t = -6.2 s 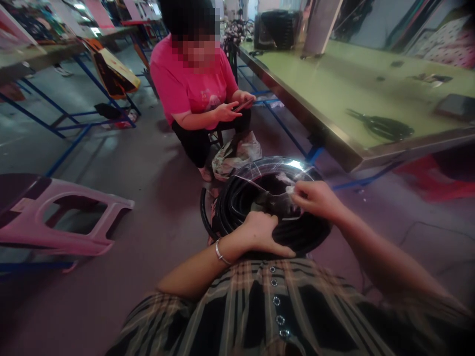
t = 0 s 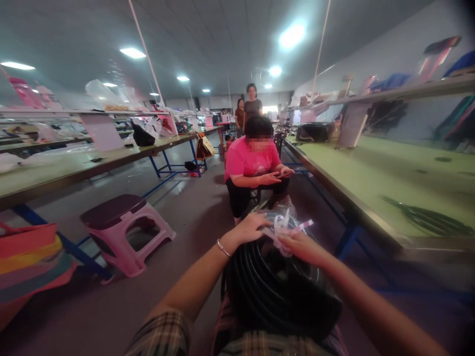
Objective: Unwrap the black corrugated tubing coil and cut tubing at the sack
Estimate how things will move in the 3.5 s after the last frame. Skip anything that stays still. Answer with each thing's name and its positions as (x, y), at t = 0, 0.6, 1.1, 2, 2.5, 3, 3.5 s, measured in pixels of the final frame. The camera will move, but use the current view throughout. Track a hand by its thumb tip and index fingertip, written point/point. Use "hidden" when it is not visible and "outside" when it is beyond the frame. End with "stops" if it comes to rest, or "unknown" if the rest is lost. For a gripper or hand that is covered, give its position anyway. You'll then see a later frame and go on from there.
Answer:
black corrugated tubing coil: (281, 277) (281, 279) (282, 281) (284, 271) (291, 272) (292, 267) (292, 266)
strip of clear plastic wrap: (284, 229) (267, 221) (268, 225) (297, 263) (331, 297) (391, 280) (330, 227)
left hand: (269, 233)/(276, 229) (262, 218)/(263, 207) (265, 229)/(244, 210) (272, 235)/(258, 221) (279, 235)/(265, 220) (274, 231)/(260, 221) (289, 238)/(284, 217)
right hand: (276, 237)/(281, 247) (263, 232)/(264, 217) (266, 218)/(266, 216) (286, 248)/(287, 248) (321, 282)/(320, 285) (394, 256)/(387, 260) (332, 212)/(332, 219)

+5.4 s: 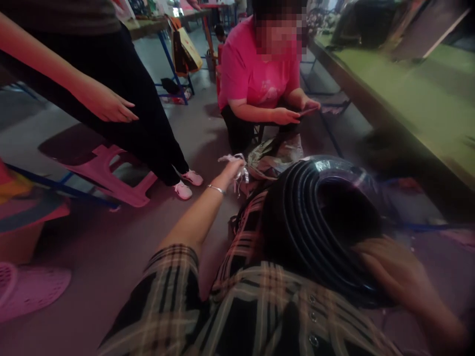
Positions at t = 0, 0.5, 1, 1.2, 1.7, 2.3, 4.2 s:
black corrugated tubing coil: (330, 229) (326, 225) (322, 220) (318, 220) (305, 217) (286, 214) (327, 231)
orange and blue label: hidden hidden hidden hidden hidden (289, 165) (320, 111)

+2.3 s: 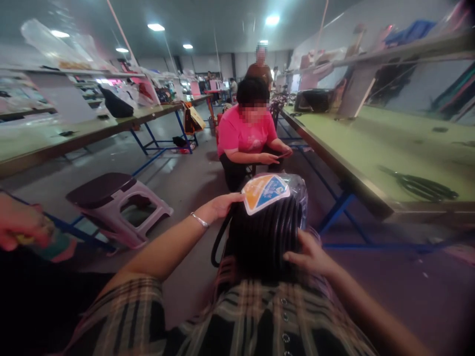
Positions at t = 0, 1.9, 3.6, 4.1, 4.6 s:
black corrugated tubing coil: (267, 229) (297, 238) (280, 227) (253, 225) (241, 231)
orange and blue label: (265, 192) (286, 155) hidden hidden hidden
left hand: (247, 196)/(252, 196) (283, 240)/(284, 216) unknown
right hand: (283, 254)/(277, 226) (294, 144)/(296, 144) (300, 213)/(285, 215) (294, 252)/(283, 245) unknown

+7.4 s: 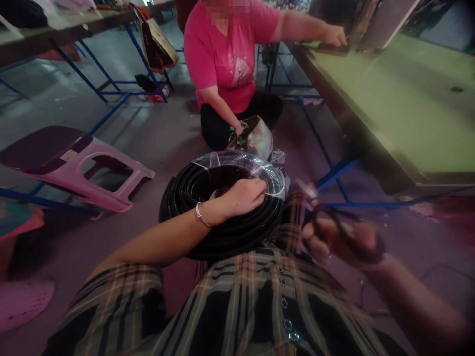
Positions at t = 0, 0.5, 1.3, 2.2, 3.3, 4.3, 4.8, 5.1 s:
black scissors: hidden (299, 220) (302, 221) (292, 211) (290, 193) (295, 187) (292, 182) (291, 186)
left hand: (262, 194)/(261, 197) (262, 195)/(261, 198) (260, 195)/(262, 193) (269, 192)/(266, 189) (267, 182)/(264, 182) (262, 177)/(263, 181) (260, 177)/(260, 180) (266, 178)/(256, 169)

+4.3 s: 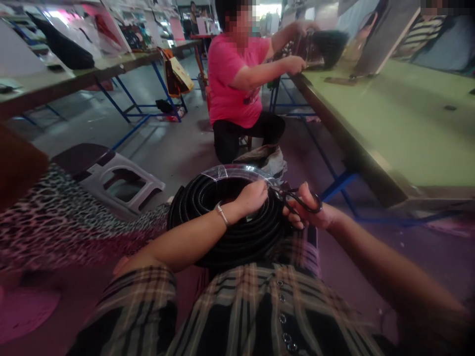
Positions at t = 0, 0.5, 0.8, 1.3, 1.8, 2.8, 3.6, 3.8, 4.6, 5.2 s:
black scissors: (295, 200) (292, 195) (292, 199) (285, 185) (291, 220) (306, 220) (299, 224) (298, 219) (299, 215) (297, 206)
left hand: (265, 190)/(265, 194) (263, 190)/(262, 193) (268, 191)/(259, 182) (263, 192)/(260, 190) (268, 213)/(270, 205) (270, 202)/(270, 204) (269, 201)/(270, 203) (270, 201)/(272, 204) (272, 197)/(270, 197) (270, 195)/(268, 199)
right hand: (307, 184)/(286, 215) (301, 178)/(285, 206) (301, 189)/(284, 211) (276, 183)/(281, 183) (279, 213)/(285, 213) (307, 210)/(292, 224) (296, 203)/(284, 235) (294, 197)/(285, 226) (305, 197)/(289, 227) (296, 182)/(290, 212)

